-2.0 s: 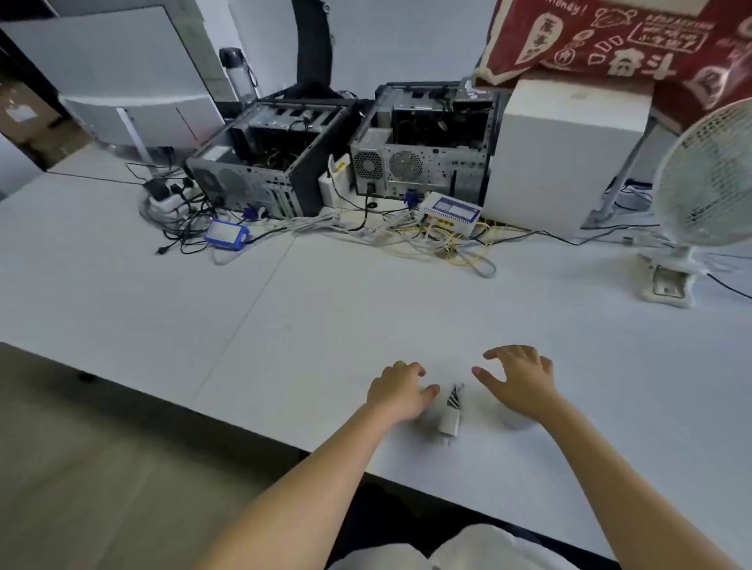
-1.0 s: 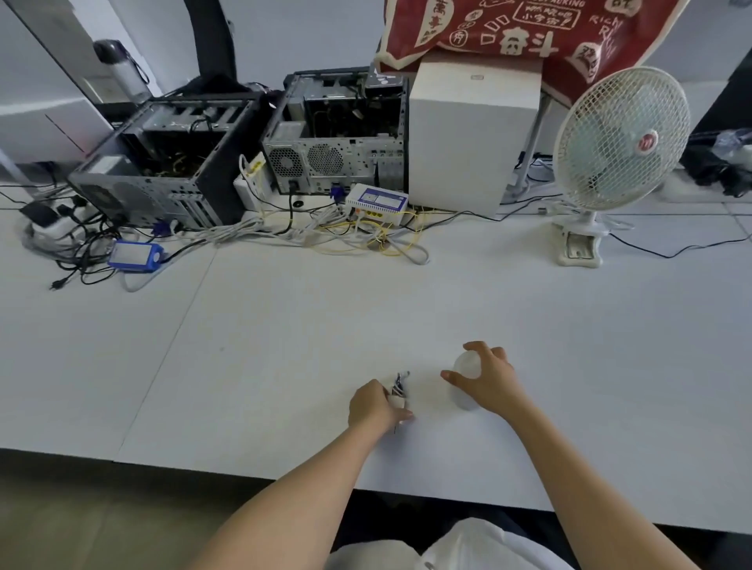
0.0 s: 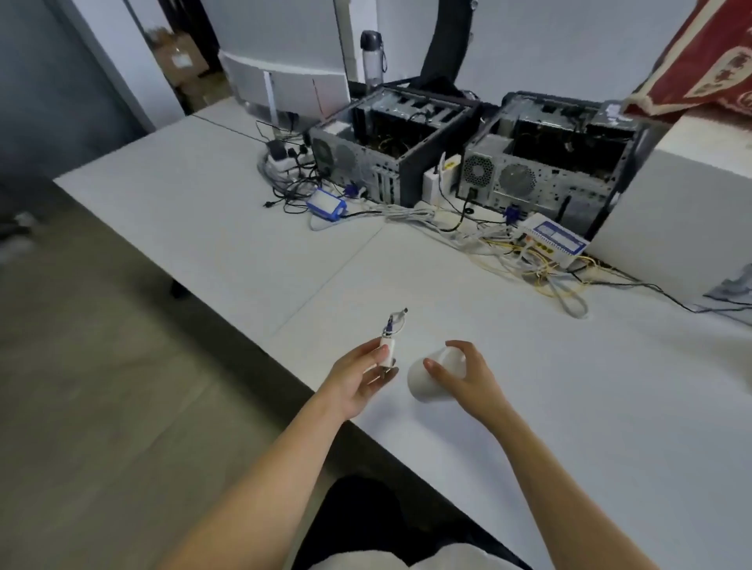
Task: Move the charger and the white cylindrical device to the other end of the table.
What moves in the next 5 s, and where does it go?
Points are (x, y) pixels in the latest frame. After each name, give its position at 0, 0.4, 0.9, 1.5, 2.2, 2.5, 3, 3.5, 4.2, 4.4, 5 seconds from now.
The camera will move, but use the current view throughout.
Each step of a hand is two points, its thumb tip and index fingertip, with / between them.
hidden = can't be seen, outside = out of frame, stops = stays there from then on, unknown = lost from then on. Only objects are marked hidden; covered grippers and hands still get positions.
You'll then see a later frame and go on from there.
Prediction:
white charger with short cable: (388, 344) (284, 326) (157, 289) (62, 264) (11, 198) (6, 187) outside outside outside (10, 126) (37, 127)
white cylindrical device: (436, 375) (334, 343) (211, 297) (113, 263) (55, 197) (47, 190) (3, 164) outside (24, 135) (42, 133) (70, 139)
left hand: (388, 350)/(391, 344) (288, 331)/(292, 324) (168, 298)/(170, 293) (72, 270)/(76, 269) (22, 204)/(24, 205) (16, 193)/(20, 195) outside outside (6, 136)/(11, 138) (22, 133)/(24, 134) (46, 134)/(51, 135)
right hand: (427, 359)/(446, 342) (326, 331)/(346, 311) (203, 285)/(228, 269) (101, 251)/(133, 241) (44, 188)/(76, 188) (38, 181)/(68, 182) (4, 157)/(31, 157) outside/(23, 152) (28, 130)/(51, 132) (45, 129)/(67, 131) (66, 138)/(92, 141)

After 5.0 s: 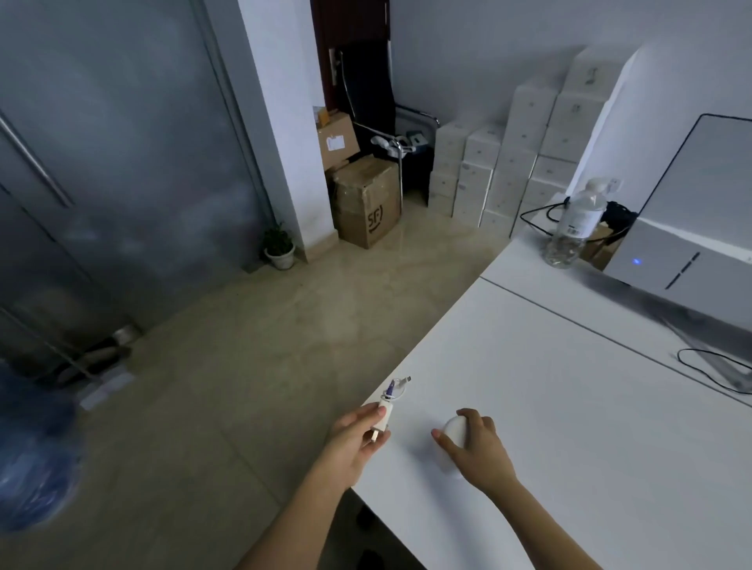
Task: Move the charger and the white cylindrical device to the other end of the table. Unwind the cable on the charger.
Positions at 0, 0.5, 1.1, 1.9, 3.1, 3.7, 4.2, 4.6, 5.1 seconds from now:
white charger with short cable: (384, 410) (379, 391) (398, 386) (410, 393) (431, 411) (429, 414) (432, 416) (430, 410) (424, 395)
left hand: (386, 412)/(386, 408) (379, 396)/(379, 387) (397, 393)/(401, 382) (414, 372)/(419, 376) (450, 405)/(454, 397) (449, 409)/(457, 404) (455, 410)/(453, 411) (450, 396)/(452, 398) (437, 380)/(444, 380)
right hand: (433, 429)/(456, 413) (432, 420)/(459, 408) (453, 377)/(452, 376) (444, 377)/(433, 372) (463, 396)/(450, 389) (459, 398)/(448, 395) (453, 394)/(444, 391) (458, 402)/(457, 390) (469, 400)/(469, 384)

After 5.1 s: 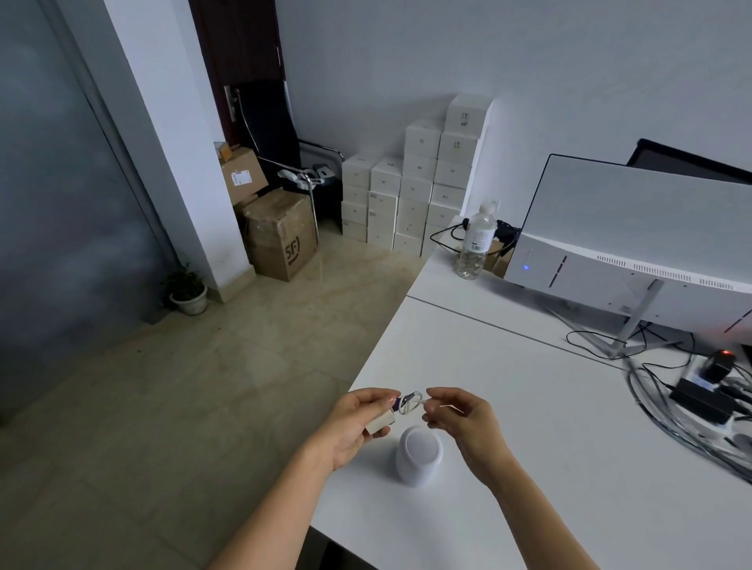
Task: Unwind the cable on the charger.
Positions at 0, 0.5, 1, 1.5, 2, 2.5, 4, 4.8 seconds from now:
white charger with short cable: (387, 415) (396, 405) (395, 406) (395, 404) (395, 403) (395, 403) (366, 405) (359, 465)
left hand: (396, 397)/(403, 396) (414, 402)/(411, 400) (416, 410)/(411, 403) (416, 408)/(405, 406) (412, 404)/(403, 403) (411, 408)/(397, 408) (368, 409)/(359, 393) (356, 465)/(346, 454)
right hand: (427, 410)/(425, 395) (420, 407)/(411, 400) (419, 404)/(422, 413) (420, 401)/(419, 409) (425, 398)/(423, 405) (428, 386)/(408, 400) (470, 409)/(462, 396) (474, 487)/(467, 474)

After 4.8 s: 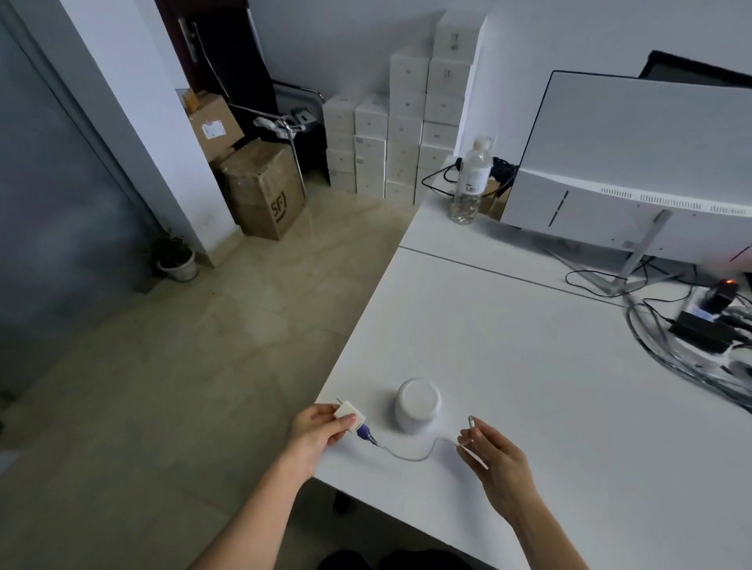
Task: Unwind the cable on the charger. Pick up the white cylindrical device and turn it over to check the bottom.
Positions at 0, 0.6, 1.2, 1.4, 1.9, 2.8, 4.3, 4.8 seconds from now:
white charger with short cable: (356, 422) (358, 440) (355, 440) (355, 440) (354, 441) (366, 451) stops
left hand: (354, 422)/(343, 411) (357, 439)/(349, 426) (356, 437)/(344, 431) (356, 436)/(341, 429) (356, 435)/(335, 429) (400, 378)/(409, 387) (413, 398)/(402, 374) (396, 368)/(399, 371)
right hand: (473, 434)/(466, 422) (465, 458)/(461, 450) (463, 457)/(464, 459) (462, 456)/(462, 460) (460, 457)/(462, 463) (442, 391)/(428, 401) (437, 376)/(421, 375) (425, 384)/(424, 374)

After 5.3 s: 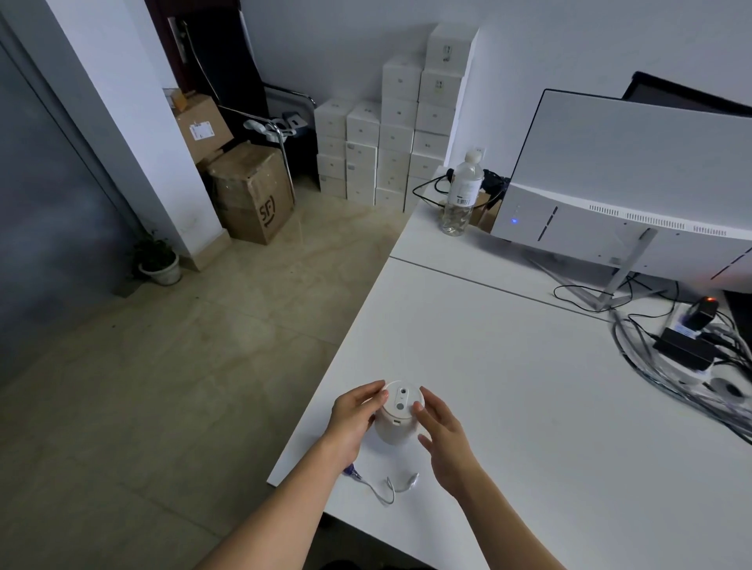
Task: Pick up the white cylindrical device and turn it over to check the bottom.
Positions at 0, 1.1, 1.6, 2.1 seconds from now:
left hand: (388, 394)/(385, 383) (385, 409)/(384, 397) stops
right hand: (414, 403)/(413, 389) (412, 411)/(410, 400) stops

